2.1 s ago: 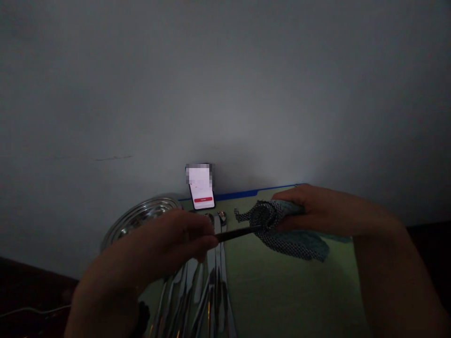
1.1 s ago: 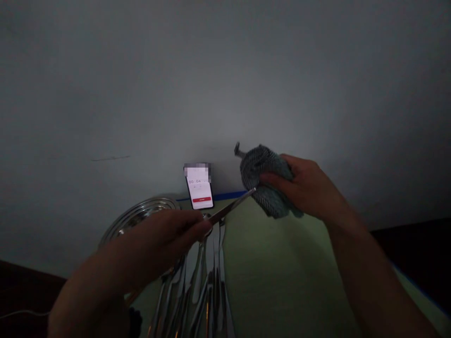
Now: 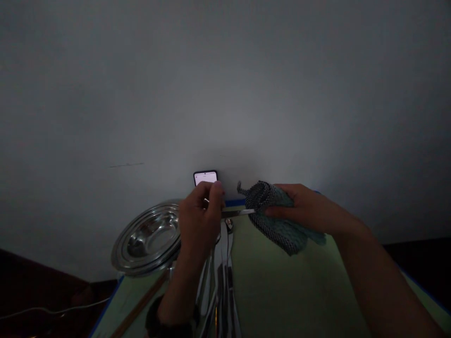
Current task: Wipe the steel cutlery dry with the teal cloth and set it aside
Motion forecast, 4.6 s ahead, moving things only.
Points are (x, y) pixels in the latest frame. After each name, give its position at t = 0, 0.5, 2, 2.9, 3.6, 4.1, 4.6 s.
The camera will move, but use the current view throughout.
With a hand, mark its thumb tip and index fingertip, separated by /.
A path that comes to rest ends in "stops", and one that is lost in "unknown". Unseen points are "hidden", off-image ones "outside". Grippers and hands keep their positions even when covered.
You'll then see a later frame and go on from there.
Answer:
teal mesh cloth: (278, 220) (275, 188) (270, 250) (265, 229) (269, 238) (279, 247) (274, 203)
steel spoon: (240, 212) (251, 199) (232, 233) (230, 225) (231, 227) (234, 233) (242, 209)
left hand: (221, 186)/(226, 202) (245, 199)/(240, 219) (227, 231)/(208, 256) (221, 230)/(200, 253) (218, 230)/(197, 253) (226, 232)/(207, 256) (233, 212)/(213, 239)
right hand: (266, 212)/(261, 207) (276, 172)/(267, 173) (260, 235)/(247, 234) (259, 226)/(249, 220) (255, 222)/(256, 222) (259, 240)/(256, 238) (266, 184)/(267, 194)

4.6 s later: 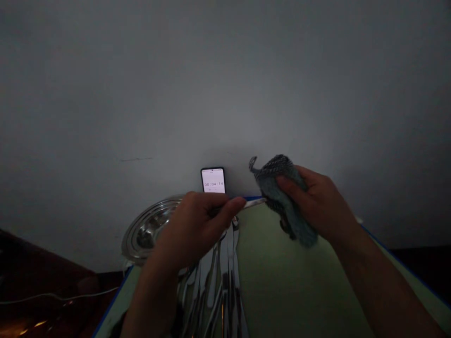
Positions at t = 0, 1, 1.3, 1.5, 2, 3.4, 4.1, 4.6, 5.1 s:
teal mesh cloth: (285, 198) (277, 240) (282, 217) (287, 194) (294, 238) (321, 250) (294, 238) (283, 213) (273, 197)
steel spoon: (252, 202) (236, 222) (244, 212) (252, 201) (247, 222) (252, 235) (245, 221) (240, 211) (246, 200)
left hand: (244, 205)/(224, 230) (227, 220)/(210, 241) (236, 211)/(222, 233) (245, 202)/(226, 229) (243, 212)/(224, 239) (236, 235)/(233, 252) unknown
right hand: (277, 179)/(276, 189) (262, 228)/(243, 220) (264, 201)/(257, 196) (278, 175)/(271, 175) (273, 229)/(266, 226) (296, 235)/(275, 231) (278, 227)/(264, 227) (268, 197)/(266, 200) (268, 181)/(267, 185)

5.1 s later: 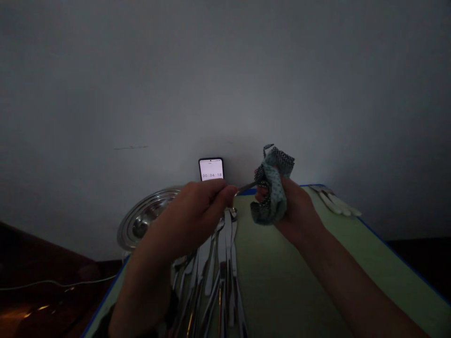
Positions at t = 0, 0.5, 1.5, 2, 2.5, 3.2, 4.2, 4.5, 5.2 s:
teal mesh cloth: (273, 187) (272, 186) (256, 227) (261, 249) (251, 244) (250, 244) (293, 247) (290, 244) (272, 245)
steel spoon: (245, 189) (245, 209) (240, 200) (234, 211) (228, 211) (228, 203) (243, 208) (248, 208) (236, 214)
left hand: (235, 192)/(227, 212) (235, 236)/(230, 252) (220, 179)/(213, 191) (229, 195)/(224, 208) (225, 189)/(221, 201) (229, 183)/(224, 194) (216, 178)/(213, 192) (243, 193)/(240, 205) (231, 216)/(225, 232)
right hand: (269, 170)/(267, 174) (272, 169)/(268, 172) (241, 213)/(243, 222) (245, 236)/(241, 227) (244, 219)/(251, 231) (230, 216)/(240, 227) (260, 219)/(264, 234) (254, 219)/(263, 233) (252, 229)/(259, 234)

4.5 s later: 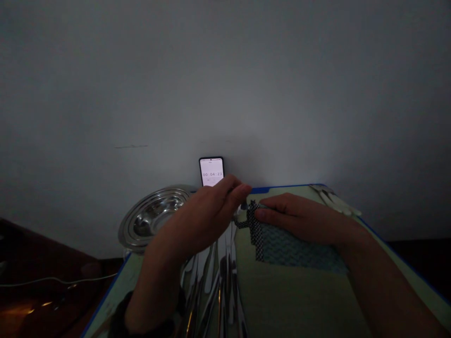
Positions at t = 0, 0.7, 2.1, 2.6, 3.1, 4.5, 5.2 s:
teal mesh cloth: (289, 243) (271, 244) (277, 212) (271, 199) (262, 204) (282, 235) (271, 188)
steel spoon: (248, 207) (235, 213) (240, 190) (228, 209) (225, 201) (239, 221) (243, 188)
left hand: (243, 192)/(239, 203) (231, 215)/(224, 231) (224, 205)/(212, 221) (219, 217)/(206, 234) (215, 208)/(205, 226) (235, 223)/(227, 239) (234, 192)/(226, 213)
right hand: (254, 217)/(262, 231) (252, 228)/(259, 233) (268, 193)/(263, 191) (270, 184)/(266, 188) (247, 202)/(252, 196) (258, 230)/(265, 236) (270, 167)/(263, 171)

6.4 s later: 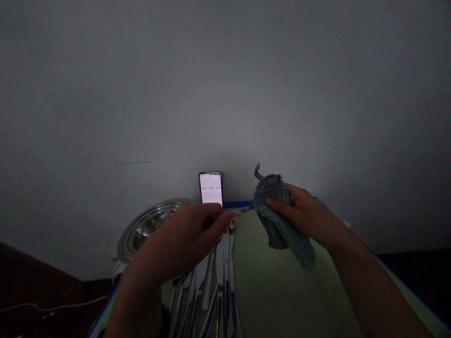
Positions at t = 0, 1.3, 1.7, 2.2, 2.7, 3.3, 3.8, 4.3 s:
teal mesh cloth: (278, 217) (282, 221) (282, 226) (282, 230) (285, 220) (275, 198) (286, 235) (274, 196)
steel spoon: (240, 211) (246, 213) (243, 218) (244, 219) (250, 214) (252, 199) (243, 217) (248, 198)
left hand: (234, 218)/(219, 240) (243, 215)/(230, 233) (241, 217)/(228, 237) (240, 222)/(224, 241) (245, 217)/(235, 234) (249, 204)/(240, 215) (233, 222)/(231, 230) (242, 202)/(236, 222)
right hand: (264, 198)/(262, 200) (267, 203)/(263, 204) (265, 207)/(262, 210) (264, 216)/(263, 221) (261, 218)/(264, 212) (277, 177)/(265, 180) (269, 223)/(259, 225) (281, 174)/(263, 177)

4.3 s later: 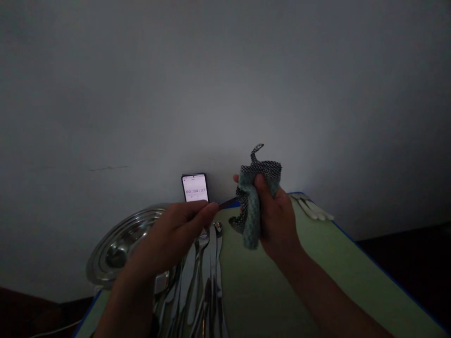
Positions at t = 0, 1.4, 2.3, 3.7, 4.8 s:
teal mesh cloth: (254, 199) (256, 200) (242, 236) (257, 244) (271, 242)
steel spoon: (227, 203) (238, 234) (213, 210) hidden (227, 223)
left hand: (220, 209)/(215, 230) (243, 248)/(236, 269) (210, 199)/(201, 220) (231, 207)/(220, 226) (195, 202)/(191, 219)
right hand: (259, 176)/(243, 179) (255, 176)/(242, 186) (224, 221)/(231, 235) (236, 230)/(240, 243) (247, 238)/(260, 245)

